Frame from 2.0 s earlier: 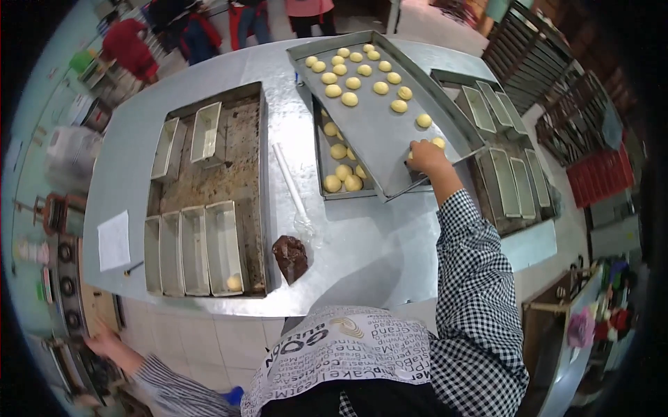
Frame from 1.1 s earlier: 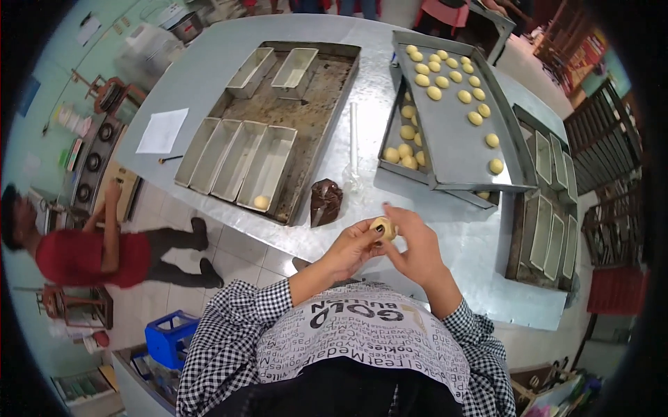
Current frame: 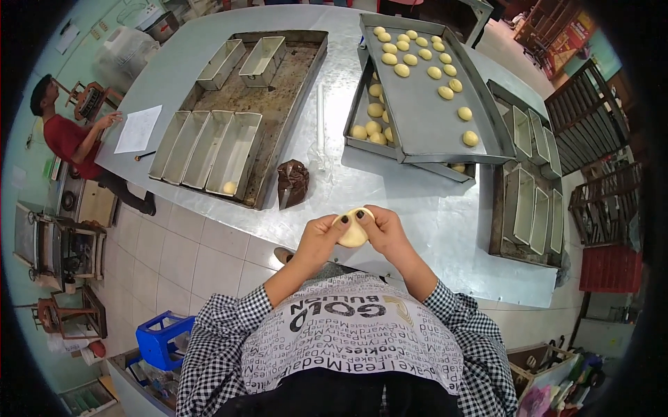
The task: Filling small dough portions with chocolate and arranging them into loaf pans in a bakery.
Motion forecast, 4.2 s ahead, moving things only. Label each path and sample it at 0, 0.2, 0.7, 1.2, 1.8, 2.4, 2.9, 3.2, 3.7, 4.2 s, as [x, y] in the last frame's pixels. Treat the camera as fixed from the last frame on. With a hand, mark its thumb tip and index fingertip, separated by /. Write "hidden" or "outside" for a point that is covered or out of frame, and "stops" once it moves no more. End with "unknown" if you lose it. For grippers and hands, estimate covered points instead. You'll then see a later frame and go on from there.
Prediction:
yellow dough ball: [353, 229] [349, 210] [349, 217] [356, 224] [354, 236] [344, 226] [295, 213] [268, 205] stops
chocolate piping bag: [292, 182] [292, 182] [292, 182] [292, 182] [292, 182] [292, 182] [292, 182] [295, 177] [297, 176] [312, 194]
left hand: [347, 225]/[353, 225] [336, 209]/[350, 209] [336, 211]/[351, 209] [349, 226]/[356, 225] [351, 240]/[356, 232] [341, 230]/[347, 219] [279, 217]/[290, 206] [267, 214]/[269, 199] [254, 210]/[265, 202] [255, 210]/[266, 201]
right hand: [360, 214]/[348, 216] [367, 207]/[355, 207] [355, 220]/[347, 206] [369, 209]/[359, 204] [360, 217]/[354, 215] [353, 211]/[350, 210] [316, 216]/[309, 205] [290, 185]/[308, 162] [300, 184]/[311, 164] [325, 192]/[312, 177]

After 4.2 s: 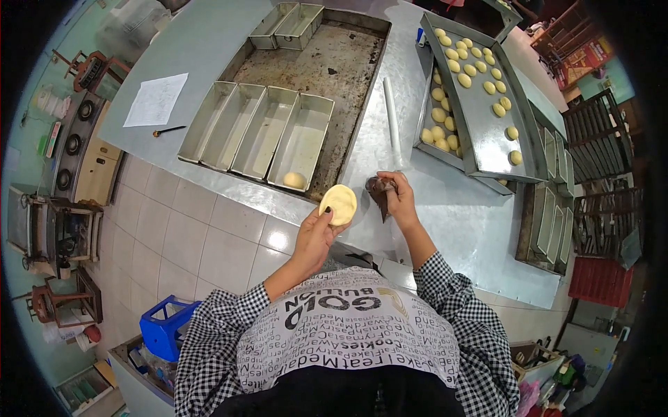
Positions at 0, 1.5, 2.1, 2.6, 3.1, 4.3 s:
yellow dough ball: [338, 205] [364, 204] [360, 199] [347, 188] [375, 204] [396, 215]
chocolate piping bag: [379, 194] [389, 205] [386, 197] [377, 169] [385, 166] [385, 166]
left hand: [329, 209]/[339, 199] [340, 198]/[366, 197] [334, 193]/[363, 191] [312, 185]/[344, 179] [343, 190]/[377, 197] [356, 190]/[403, 206]
right hand: [391, 192]/[380, 176] [385, 206]/[387, 198] [385, 198]/[391, 193] [379, 164]/[380, 153] [390, 187]/[380, 190] [409, 227]/[405, 210]

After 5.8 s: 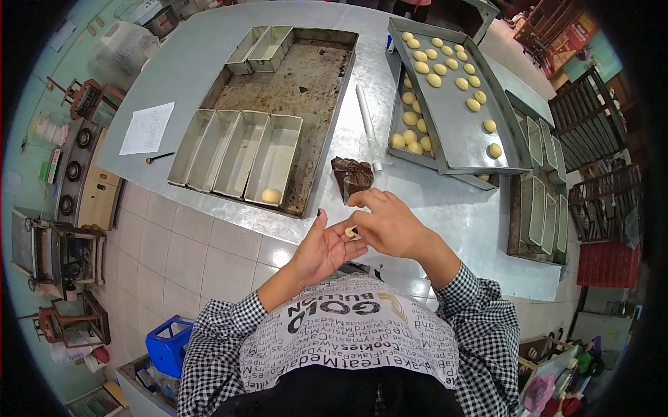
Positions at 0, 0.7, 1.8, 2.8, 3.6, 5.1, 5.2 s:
yellow dough ball: [352, 230] [359, 206] [351, 211] [342, 201] [358, 209] [432, 230] [429, 230]
left hand: [319, 207]/[366, 222] [311, 198]/[355, 196] [341, 209]/[351, 194] [329, 203]/[344, 190] [349, 210]/[364, 192] [421, 229]/[426, 210] [420, 227]/[426, 211]
right hand: [362, 228]/[353, 222] [363, 218]/[364, 204] [359, 222]/[356, 206] [357, 214]/[352, 199] [369, 222]/[366, 207] [439, 237]/[443, 230] [436, 237]/[436, 226]

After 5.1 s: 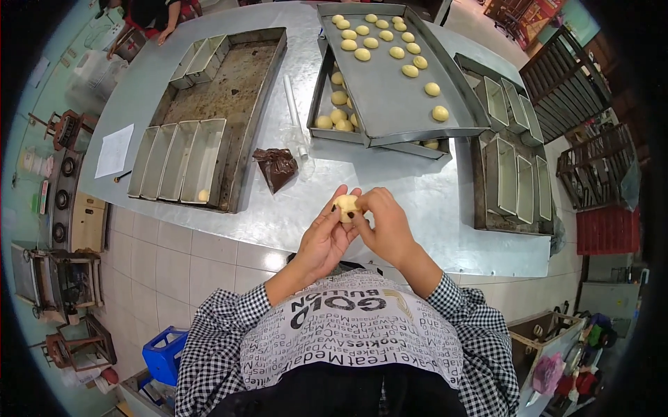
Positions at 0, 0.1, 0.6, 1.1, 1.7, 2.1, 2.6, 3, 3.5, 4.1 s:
yellow dough ball: [347, 207] [346, 208] [337, 213] [332, 215] [356, 209] hidden hidden hidden [359, 211] [335, 191]
left hand: [337, 208]/[346, 188] [337, 207]/[348, 189] [299, 207]/[338, 194] [297, 214]/[325, 194] [289, 223]/[281, 200] [292, 222]/[292, 208] [292, 223]/[293, 211] [291, 223]/[293, 212] [292, 225]/[294, 213] [264, 251]/[266, 237]
right hand: [360, 214]/[360, 207] [358, 215]/[354, 203] [344, 221]/[344, 210] [341, 220]/[341, 192] [353, 207]/[354, 194] [343, 207]/[345, 203] [349, 212]/[350, 208] [346, 211]/[347, 208] [378, 201]/[379, 185] [340, 202]/[333, 188]

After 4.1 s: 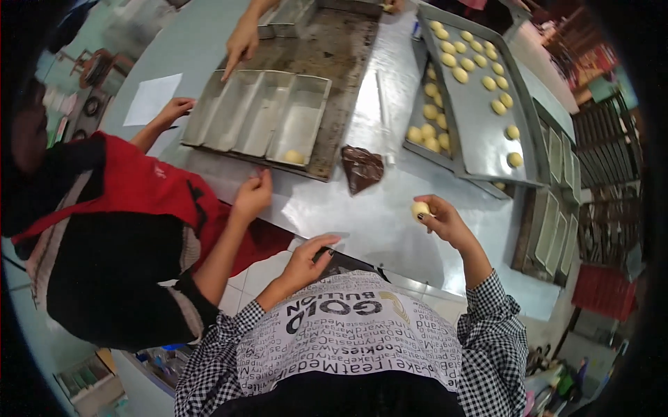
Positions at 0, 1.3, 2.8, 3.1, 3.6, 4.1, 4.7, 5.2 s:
yellow dough ball: [421, 210] [308, 141] stops
yellow dough ball: [515, 160] [515, 160] [515, 160] [515, 159] [517, 158] [501, 169] [448, 257] [433, 256]
left hand: [329, 254]/[336, 239] [267, 146]/[275, 137] [309, 263]/[313, 247] [323, 257]/[326, 240] [392, 260]/[401, 240] [453, 234]/[457, 218] [462, 257]/[459, 253] [441, 265]/[446, 253]
right hand: [420, 220]/[415, 204] [316, 128]/[308, 124] [339, 104]/[334, 100] [530, 130]/[530, 124] [522, 153]/[526, 147] [519, 171]/[510, 149] [478, 259]/[469, 251] [467, 267]/[456, 241]

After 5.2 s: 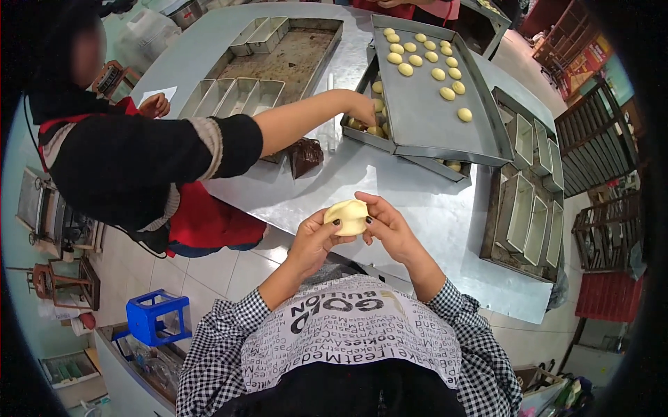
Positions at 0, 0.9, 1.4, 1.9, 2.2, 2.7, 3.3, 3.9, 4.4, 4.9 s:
yellow dough ball: [347, 218] [331, 218] [324, 207] [337, 220] [341, 215] [323, 207] [304, 208] [286, 200] [281, 177] [288, 185]
left hand: [338, 217]/[348, 210] [327, 211]/[338, 207] [319, 213]/[329, 201] [335, 220]/[343, 215] [338, 225]/[349, 215] [315, 211]/[327, 200] [281, 202]/[302, 199] [291, 213]/[291, 195] [283, 184]/[286, 173] [282, 195]/[291, 179]
right hand: [364, 221]/[355, 201] [337, 212]/[335, 203] [338, 215]/[333, 196] [349, 204]/[339, 192] [351, 200]/[338, 204] [337, 213]/[328, 204] [332, 182]/[325, 186] [321, 156]/[320, 143] [307, 184]/[311, 166] [308, 190]/[301, 194]

